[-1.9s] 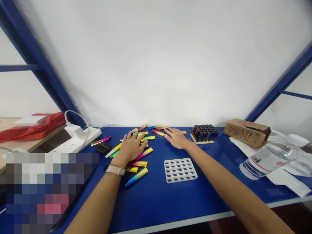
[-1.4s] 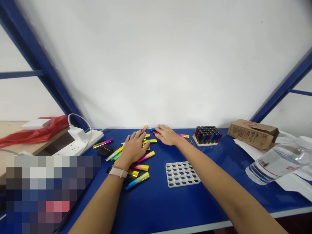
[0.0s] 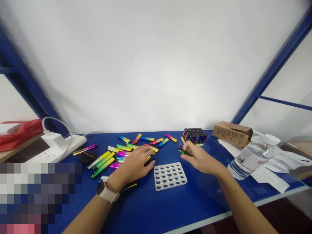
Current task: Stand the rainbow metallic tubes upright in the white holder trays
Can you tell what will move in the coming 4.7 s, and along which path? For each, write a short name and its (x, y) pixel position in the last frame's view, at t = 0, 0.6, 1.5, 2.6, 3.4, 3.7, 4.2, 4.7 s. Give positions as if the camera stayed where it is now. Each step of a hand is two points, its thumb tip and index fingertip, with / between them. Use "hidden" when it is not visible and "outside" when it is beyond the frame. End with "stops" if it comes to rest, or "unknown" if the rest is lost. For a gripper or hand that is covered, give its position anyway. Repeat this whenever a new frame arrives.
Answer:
white holder tray: (170, 176) (170, 175) (166, 162) (168, 165) (168, 168) (167, 167) (165, 163) (165, 164)
green-gold metallic tube: (182, 152) (172, 140) (171, 142) (155, 150) (155, 154) (152, 152) stops
red-gold metallic tube: (152, 148) (152, 148) (152, 148) (152, 148) (152, 148) (157, 143) (166, 138) (169, 142)
left hand: (154, 161)/(157, 155) (162, 191)/(159, 168) (158, 173)/(159, 155) (159, 175)/(157, 157) (159, 180)/(158, 157) (159, 178)/(154, 160) (157, 175)/(153, 157) (157, 175)/(153, 157)
right hand: (183, 154)/(185, 153) (172, 134)/(169, 145) (170, 137)/(169, 144) (157, 148)/(154, 148) (161, 153)/(155, 148) (162, 147)/(159, 145) (163, 142)/(164, 141) (170, 136)/(165, 143)

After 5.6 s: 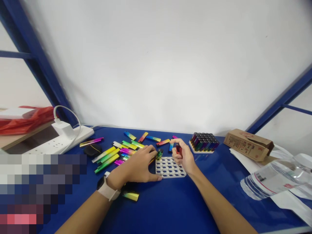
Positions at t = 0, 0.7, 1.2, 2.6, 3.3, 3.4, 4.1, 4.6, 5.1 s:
red-gold metallic tube: (178, 149) (173, 151) (167, 153) stops
blue-gold metallic tube: (171, 147) (171, 147) (171, 147) (178, 145) (180, 149) (180, 149) (173, 152) (171, 154) (169, 152)
magenta-gold metallic tube: (175, 138) (175, 138) (175, 138) (175, 138) (175, 138) (175, 138) (175, 138) (175, 138) (178, 145)
right hand: (179, 141)/(171, 144) (172, 144)/(168, 149) (164, 154)/(162, 151) (177, 147)/(174, 144) (181, 141)/(176, 149) (181, 141)/(175, 149) (174, 146)/(177, 154) (175, 154)/(170, 154) (181, 148)/(175, 142)

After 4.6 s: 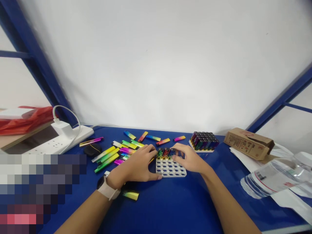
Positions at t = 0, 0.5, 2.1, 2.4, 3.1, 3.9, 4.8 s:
magenta-gold metallic tube: (179, 138) (178, 144) (185, 144) (185, 139) (175, 150) stops
magenta-gold metallic tube: hidden hidden hidden hidden hidden (148, 146) (172, 149)
left hand: (163, 179)/(159, 157) (163, 179)/(159, 156) (161, 174)/(158, 156) (160, 174)/(158, 156) (159, 176)/(157, 156) (152, 147)/(151, 144) (160, 148)/(155, 151)
right hand: (175, 154)/(170, 153) (181, 147)/(175, 142) (184, 138)/(184, 149) (180, 139)/(182, 144) (174, 148)/(171, 148) (181, 141)/(177, 139) (179, 142)/(177, 145)

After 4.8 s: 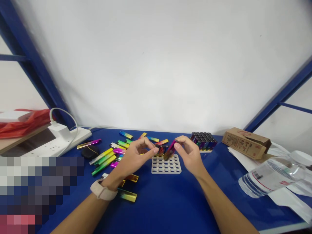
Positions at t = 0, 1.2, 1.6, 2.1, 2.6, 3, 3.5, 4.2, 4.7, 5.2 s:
magenta-gold metallic tube: (170, 150) (186, 144) (185, 145) (178, 145) (183, 145) (185, 141) (185, 141) (184, 141) (177, 148) (175, 151)
left hand: (158, 149)/(153, 152) (159, 173)/(157, 143) (158, 173)/(156, 142) (158, 173)/(157, 142) (158, 173)/(157, 142) (158, 173)/(156, 143) (158, 173)/(156, 143) (158, 172)/(156, 143) (158, 174)/(157, 144) (157, 179)/(156, 140)
right hand: (176, 143)/(175, 146) (184, 139)/(186, 148) (183, 139)/(185, 149) (178, 138)/(176, 140) (182, 137)/(180, 146) (181, 140)/(184, 148) (181, 140)/(184, 148) (179, 139)/(180, 143) (175, 147)/(172, 146) (176, 154)/(173, 152)

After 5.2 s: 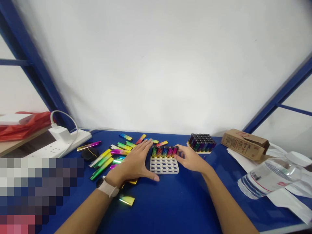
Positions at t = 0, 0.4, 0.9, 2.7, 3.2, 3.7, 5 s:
white holder tray: (164, 165) (164, 165) (164, 165) (164, 165) (164, 165) (161, 165) (157, 160)
magenta-gold metallic tube: (175, 152) (167, 139) stops
blue-gold metallic tube: (154, 141) (154, 143) hidden (139, 140) (154, 152) (164, 155) (184, 148)
red-gold metallic tube: (162, 144) (162, 144) (162, 144) (162, 144) (162, 144) (162, 144) (177, 156)
left hand: (157, 180)/(156, 142) (156, 174)/(155, 143) (150, 157)/(155, 156) (145, 141)/(142, 135) (157, 152)/(150, 148) (157, 171)/(153, 141) (150, 169)/(150, 146)
right hand: (175, 156)/(172, 153) (181, 156)/(172, 150) (181, 151)/(174, 148) unknown

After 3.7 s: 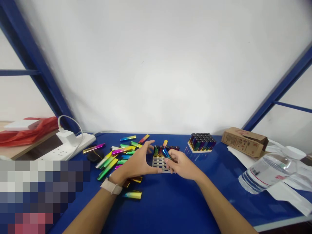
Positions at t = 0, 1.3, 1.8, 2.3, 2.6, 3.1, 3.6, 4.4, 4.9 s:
white holder tray: (163, 164) (159, 160) (160, 154) (163, 156) (165, 155) (164, 155) (164, 156) (166, 153) (165, 154)
blue-gold metallic tube: (166, 154) (185, 148) (177, 151) (176, 144) (177, 144) (177, 149) (176, 146) (158, 155) (159, 151)
red-gold metallic tube: (165, 144) (179, 156) (163, 178) stops
left hand: (161, 170)/(155, 142) (153, 168)/(152, 146) (156, 166)/(154, 144) (157, 163)/(156, 146) (157, 160)/(155, 146) (157, 161)/(156, 149) (157, 161)/(156, 148) (157, 162)/(156, 155) (157, 161)/(156, 157)
right hand: (165, 159)/(170, 162) (180, 150)/(184, 148) (169, 152)/(173, 158) (170, 143)/(174, 148) (178, 137)/(172, 145) (176, 141)/(176, 153) (171, 144)/(173, 150) (156, 152)/(159, 153) (156, 157)/(163, 155)

